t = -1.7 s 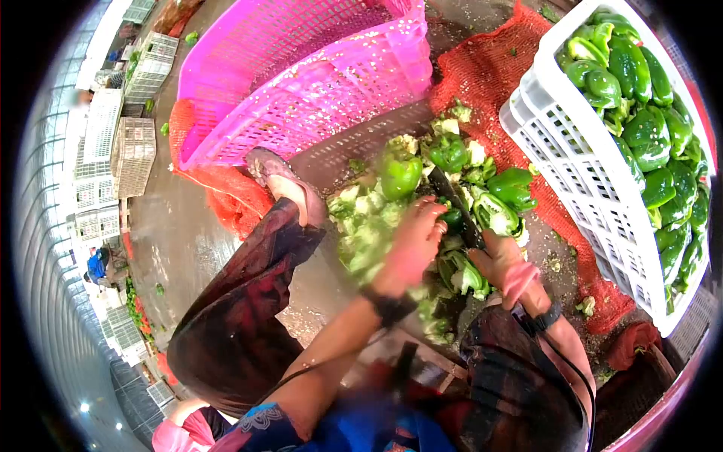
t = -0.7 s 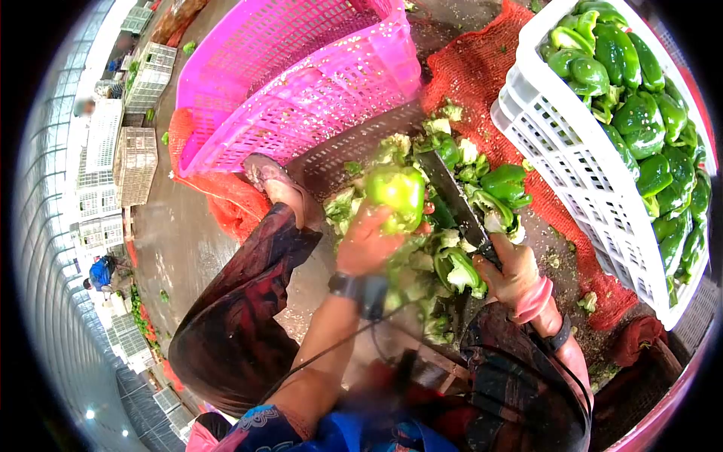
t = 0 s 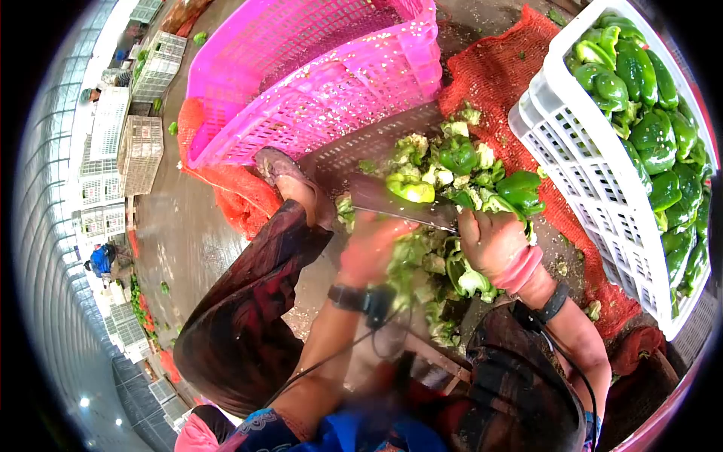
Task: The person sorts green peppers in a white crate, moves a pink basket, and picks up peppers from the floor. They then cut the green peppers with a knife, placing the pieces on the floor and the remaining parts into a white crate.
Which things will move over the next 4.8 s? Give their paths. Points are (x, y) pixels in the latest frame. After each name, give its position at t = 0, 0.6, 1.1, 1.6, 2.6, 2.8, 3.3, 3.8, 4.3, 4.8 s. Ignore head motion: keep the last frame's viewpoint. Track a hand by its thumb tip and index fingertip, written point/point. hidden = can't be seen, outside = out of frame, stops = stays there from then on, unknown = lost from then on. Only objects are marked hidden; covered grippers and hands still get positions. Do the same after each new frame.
cleaver with wooden handle: (404, 207) (449, 167) (456, 198) (387, 242) (523, 214) stops
light green bell pepper: (409, 190) (351, 183) (413, 199) (403, 198) (455, 218) (455, 239) (419, 207) (515, 252) (498, 227) (496, 226)
left hand: (397, 229)/(409, 218) (362, 214)/(343, 161) (429, 229)/(402, 164) (368, 221)/(397, 209) (449, 222)/(457, 183) (457, 233)/(469, 203) (398, 180)/(420, 174) (415, 178)/(475, 180) (491, 215)/(506, 203) (501, 240)/(510, 221)
right hand: (471, 226)/(469, 213) (465, 230)/(478, 219) (465, 250)/(478, 239) (458, 265)/(458, 243) (456, 246)/(465, 204) (442, 259)/(459, 228) (455, 300)/(452, 271) (523, 260)/(516, 230) (517, 245)/(515, 195) (513, 243)/(513, 190)

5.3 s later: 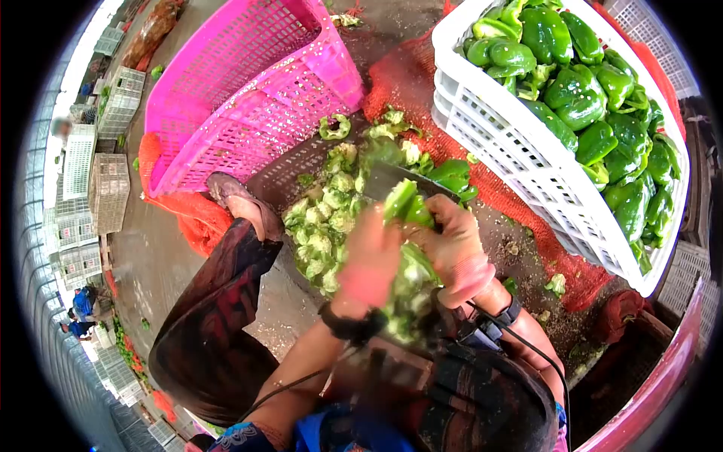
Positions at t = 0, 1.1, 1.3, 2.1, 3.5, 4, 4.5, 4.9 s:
cleaver with wooden handle: (404, 182) (404, 182) (404, 182) (467, 218) (415, 203) stops
light green bell pepper: (407, 206) (604, 108) stops
dark green bell pepper: (385, 214) (385, 214) (385, 214) (392, 209) (358, 215) (402, 223) (398, 222) (398, 214)
left hand: (392, 220)/(394, 207) (415, 254)/(422, 252) (367, 224)/(369, 221) (389, 217)/(376, 200) (354, 211)/(367, 194) (403, 238)/(406, 212) (385, 222)/(394, 221) (383, 215)/(385, 222)
right hand: (408, 223)/(411, 211) (417, 252)/(413, 230) (483, 232)/(484, 210) (473, 252)/(471, 209) (426, 251)/(415, 228) (417, 231)/(410, 205) (402, 264)/(391, 238) (455, 223)/(457, 212)

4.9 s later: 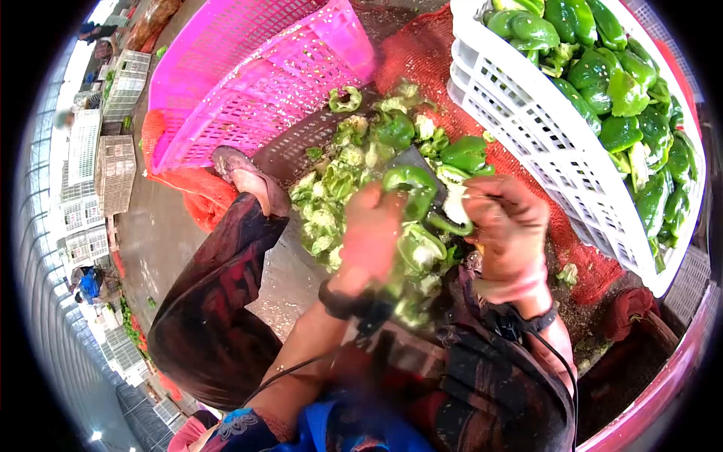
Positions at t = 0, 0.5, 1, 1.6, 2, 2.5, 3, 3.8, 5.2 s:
dark green bell pepper: (410, 190) (408, 197) (396, 203) hidden hidden hidden hidden hidden hidden
cut-open green pepper: (454, 179) (454, 179) (454, 179) (454, 179) (454, 179) (454, 179) (454, 179) hidden (398, 219)
small green pepper piece: hidden hidden hidden hidden (417, 206) (452, 214) (624, 204) hidden hidden
left hand: (394, 189)/(397, 197) (414, 215)/(403, 215) (381, 199)/(378, 205) (396, 199)/(407, 173) (402, 193)/(404, 183) (428, 230)/(436, 185) (395, 196)/(393, 173) (432, 179)/(434, 163) (404, 215)/(405, 189)
right hand: (473, 200)/(475, 188) (431, 202)/(443, 183) (478, 213)/(456, 186) (633, 179)/(663, 152) (439, 230)/(448, 181) (459, 220)/(449, 192) (613, 198)/(631, 161) (529, 175)/(486, 175) (469, 202)/(472, 188)

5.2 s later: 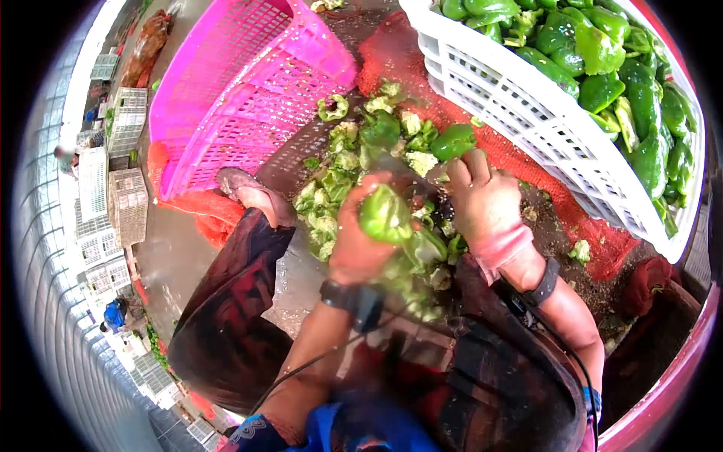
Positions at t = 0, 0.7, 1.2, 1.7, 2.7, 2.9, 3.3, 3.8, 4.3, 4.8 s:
glossy green bell pepper: (453, 141) (453, 141) (453, 141) (447, 147) (432, 163) (425, 185) (442, 209) (460, 202) (459, 223) (435, 201)
cut-open green pepper: (385, 215) (439, 216) (440, 207) (511, 142) (557, 23) stops
long green pepper piece: hidden hidden hidden hidden hidden hidden (412, 167) (390, 169) (404, 189) (410, 188)
left hand: (390, 210)/(389, 186) (424, 211)/(432, 178) (436, 213)/(452, 195) (413, 168)/(418, 166) (411, 171)/(429, 152) (415, 190)/(423, 168) (407, 172)/(396, 148) (365, 173)/(391, 160) (378, 172)/(397, 153) (410, 194)/(412, 181)
right hand: (457, 190)/(458, 175) (463, 220)/(457, 211) (459, 226)/(447, 204) (526, 188)/(526, 164) (491, 168)/(484, 148) (452, 172)/(440, 148) (444, 185)/(433, 185) (470, 186)/(458, 185) (444, 210)/(442, 188) (442, 221)/(440, 199)

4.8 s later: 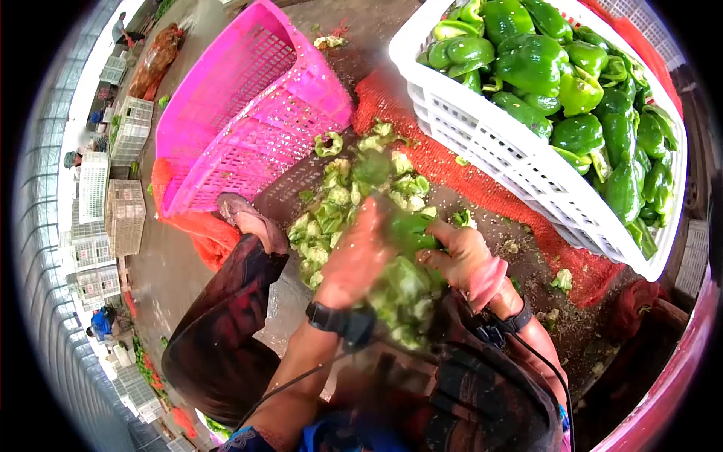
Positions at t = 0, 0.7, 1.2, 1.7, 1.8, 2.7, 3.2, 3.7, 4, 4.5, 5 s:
glossy green bell pepper: (416, 235) (457, 274) (450, 264) (456, 266) (453, 273) (426, 217) (406, 209) (421, 258) (452, 259) hidden hidden
green pepper half: (404, 279) (404, 279) (404, 279) (404, 279) (404, 279) (404, 279) (404, 279) hidden hidden hidden (449, 267)
long green pepper piece: (395, 224) (438, 157) (386, 146) (355, 112) (341, 62) (455, 41) stops
left hand: (393, 228)/(396, 217) (412, 124)/(413, 115) (378, 115)/(377, 101) (352, 100)/(352, 87) (329, 46)/(330, 36) (413, 227)/(417, 199) (396, 216)/(391, 183) (368, 214)/(369, 208) (342, 225)/(344, 224) (409, 290)/(407, 275) (441, 291)/(445, 258)
right hand: (422, 253)/(421, 234) (458, 250)/(463, 241) (448, 252)/(454, 244) (454, 249)/(459, 242) (454, 249)/(457, 240) (450, 242)/(436, 194) (458, 227)/(461, 185) (448, 252)/(440, 243) (513, 223)/(505, 199) (558, 218)/(557, 190) (452, 256)/(431, 235)

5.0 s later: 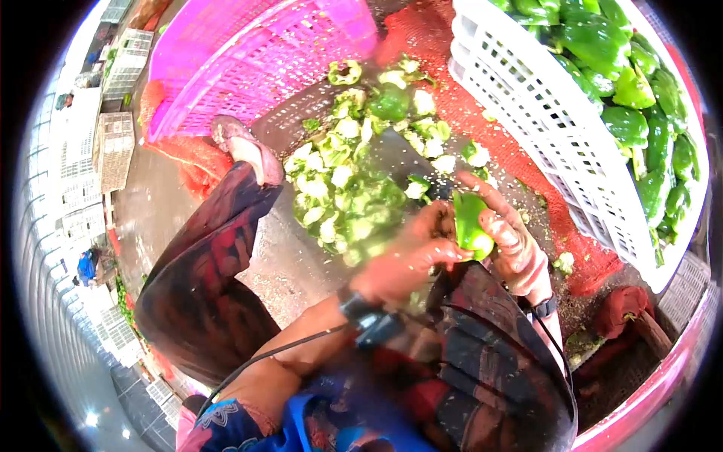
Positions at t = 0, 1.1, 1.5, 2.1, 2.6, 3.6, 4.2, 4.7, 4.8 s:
cleaver with wooden handle: (404, 160) (404, 160) (404, 160) (404, 160) (414, 168) (468, 147) (437, 147) (415, 161) (397, 162)
small round green pepper: (389, 103) (389, 103) (389, 103) (389, 103) (389, 103) (381, 114) (394, 147) (384, 147) (392, 144)
green pepper half: (471, 224) (490, 202) (580, 164) hidden hidden hidden hidden hidden hidden
left hand: (462, 249)/(468, 213) (389, 189)/(371, 165) (399, 193)/(390, 176) (392, 187)/(387, 166) (351, 167)/(346, 156) (363, 110)/(389, 93) (388, 153)/(389, 125) (379, 174)/(381, 141) (388, 187)/(392, 153)
right hand: (489, 213)/(459, 185) (519, 216)/(528, 175) (575, 210)/(583, 179) (639, 36)/(640, 30) (458, 213)/(465, 189) (486, 202)/(493, 178) (474, 213)/(483, 187) (465, 213)/(471, 180) (464, 213)/(465, 179)

